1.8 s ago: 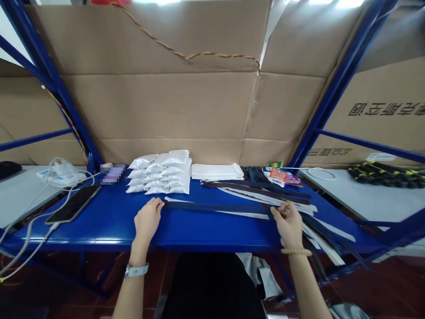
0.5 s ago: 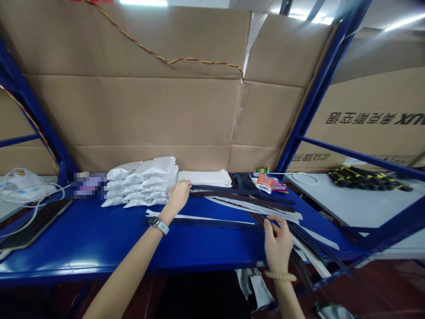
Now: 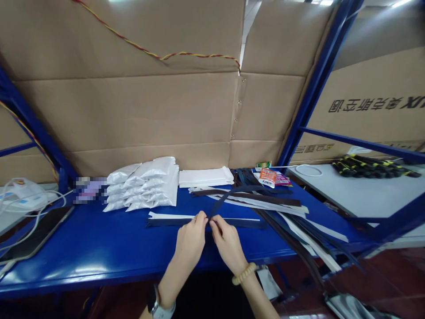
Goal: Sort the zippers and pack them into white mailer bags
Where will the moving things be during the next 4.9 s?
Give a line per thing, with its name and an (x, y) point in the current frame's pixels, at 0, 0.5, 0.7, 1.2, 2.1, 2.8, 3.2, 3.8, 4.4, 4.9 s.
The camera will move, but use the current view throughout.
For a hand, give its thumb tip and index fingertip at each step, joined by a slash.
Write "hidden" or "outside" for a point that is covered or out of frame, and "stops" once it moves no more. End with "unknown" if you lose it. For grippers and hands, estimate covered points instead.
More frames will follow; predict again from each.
navy blue zipper: (248, 188) (250, 189) (243, 196) (201, 216) (158, 222) (150, 223) (193, 220) (208, 220) (201, 220) (201, 220)
dark brown zipper: (247, 196) (247, 196) (247, 196) (247, 196) (247, 196) (247, 196) (247, 196) (247, 196) (247, 201) (235, 215)
left hand: (205, 220)/(205, 222) (202, 223)/(204, 225) (192, 221)/(194, 223) unknown
right hand: (214, 222)/(210, 225) (212, 226)/(209, 232) (217, 223)/(215, 229) (268, 212)/(269, 215) (226, 216)/(225, 231) (221, 222)/(233, 230) (261, 216)/(272, 225) (280, 214)/(296, 215) (208, 191)/(209, 191) (202, 212)/(200, 213)

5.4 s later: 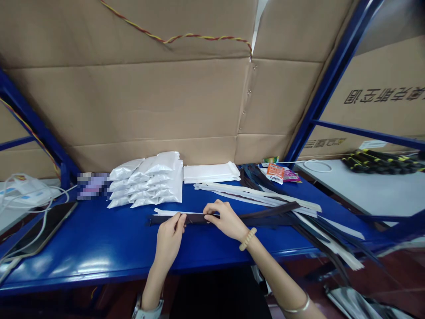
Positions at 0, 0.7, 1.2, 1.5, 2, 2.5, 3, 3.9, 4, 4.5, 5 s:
dark brown zipper: (246, 219) (247, 216) (227, 214) (209, 211) (191, 216) (160, 224) (159, 225) (218, 214) stops
left hand: (185, 216)/(186, 227) (191, 222)/(191, 231) (169, 217)/(170, 225) (137, 215)/(137, 224) (163, 213)/(157, 209) (211, 227)/(207, 224) (207, 227)/(208, 225) (150, 218)/(151, 219) stops
right hand: (206, 215)/(204, 218) (201, 221)/(201, 230) (233, 213)/(233, 220) (266, 207)/(267, 210) (238, 214)/(239, 217) (217, 222)/(218, 216) (216, 225)/(218, 215) (277, 211)/(286, 205) (278, 211)/(286, 204) (262, 202)/(260, 196) (219, 190)/(219, 190)

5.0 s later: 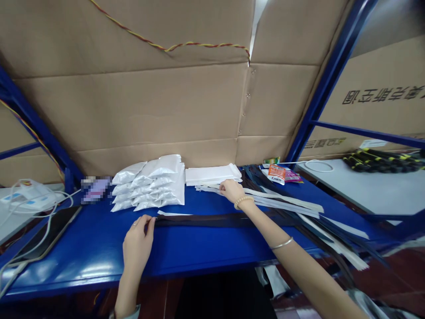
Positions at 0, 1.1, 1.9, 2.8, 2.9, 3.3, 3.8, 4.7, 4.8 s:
light grey zipper: (256, 200) (264, 225) (258, 220) (253, 221) (251, 222) (218, 216) (195, 220) (157, 234) (157, 235)
left hand: (155, 220)/(154, 224) (196, 223)/(197, 223) (196, 225)/(196, 235) (190, 225)/(192, 232) (183, 222)/(186, 228) (147, 220)/(148, 227) (145, 217)/(134, 211) (210, 231)/(211, 237) (211, 231)/(211, 234)
right hand: (221, 192)/(221, 192) (228, 215)/(224, 220) (207, 227)/(206, 238) (213, 226)/(208, 229) (219, 223)/(215, 226) (257, 216)/(254, 218) (248, 219)/(250, 227) (217, 225)/(223, 236) (217, 226)/(226, 235)

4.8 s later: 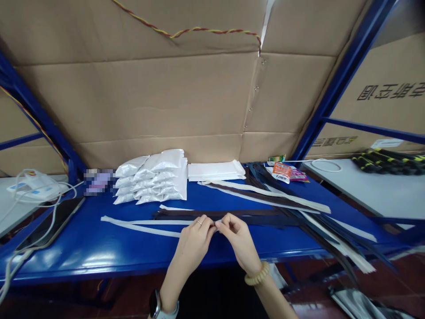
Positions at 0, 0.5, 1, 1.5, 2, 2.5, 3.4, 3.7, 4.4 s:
light grey zipper: (159, 229) (157, 229) (160, 229) (225, 214) (223, 217) (219, 218) stops
cream white zipper: (264, 192) (264, 192) (264, 192) (264, 192) (264, 192) (263, 192) (255, 209) (254, 210) (252, 218)
left hand: (213, 227)/(213, 230) (213, 227)/(214, 230) (210, 227)/(209, 229) (160, 217)/(160, 218) (160, 215)/(158, 220) (187, 217)/(187, 221) (187, 213)/(193, 210) (200, 217)/(200, 229) (201, 226)/(200, 228)
right hand: (220, 222)/(229, 231) (220, 221)/(223, 218) (225, 221)/(229, 233) (295, 212)/(295, 222) (287, 212)/(294, 203) (231, 187)/(226, 178) (226, 206)/(224, 209) (226, 213)/(223, 214) (205, 233)/(206, 245)

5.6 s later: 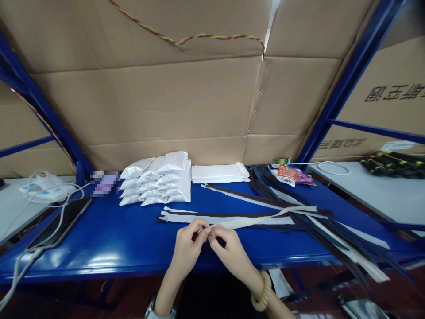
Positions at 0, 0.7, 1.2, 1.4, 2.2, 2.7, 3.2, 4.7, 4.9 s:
cream white zipper: (259, 220) (217, 218) (182, 269) (144, 303) outside outside outside outside outside
left hand: (208, 229)/(209, 233) (137, 215)/(136, 215) (177, 226)/(178, 225) (219, 235)/(216, 238) (224, 242)/(221, 246) (227, 242)/(222, 242) (219, 236)/(218, 236) (155, 227)/(152, 227) (162, 227)/(158, 229)
right hand: (211, 237)/(218, 248) (276, 215)/(280, 225) (250, 227)/(255, 237) (232, 225)/(233, 238) (230, 232)/(233, 247) (228, 232)/(233, 248) (222, 237)/(226, 233) (298, 220)/(291, 218) (305, 219)/(301, 217)

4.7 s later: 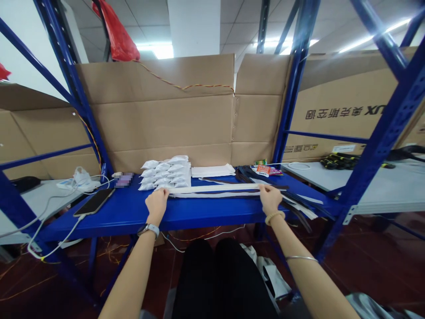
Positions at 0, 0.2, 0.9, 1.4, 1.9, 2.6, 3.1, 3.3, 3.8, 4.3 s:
dark brown zipper: (239, 185) (239, 185) (243, 187) (241, 181) (231, 185) (233, 189) (233, 189) (234, 189) (216, 190) (204, 190)
left hand: (169, 190)/(166, 195) (173, 192)/(170, 196) (187, 189)/(186, 189) (193, 188)/(193, 192) (189, 187)/(190, 185) (194, 190)/(195, 186) (197, 191)/(196, 193) (196, 191)/(196, 195) (174, 187)/(173, 190) (179, 182)/(175, 181)
right hand: (260, 185)/(259, 188) (265, 185)/(266, 187) (224, 182)/(224, 180) (219, 176)/(219, 175) (215, 184)/(213, 184) (193, 201)/(193, 200) (198, 195)/(197, 201) (199, 194)/(199, 201) (238, 190)/(242, 196) (238, 182)/(242, 191)

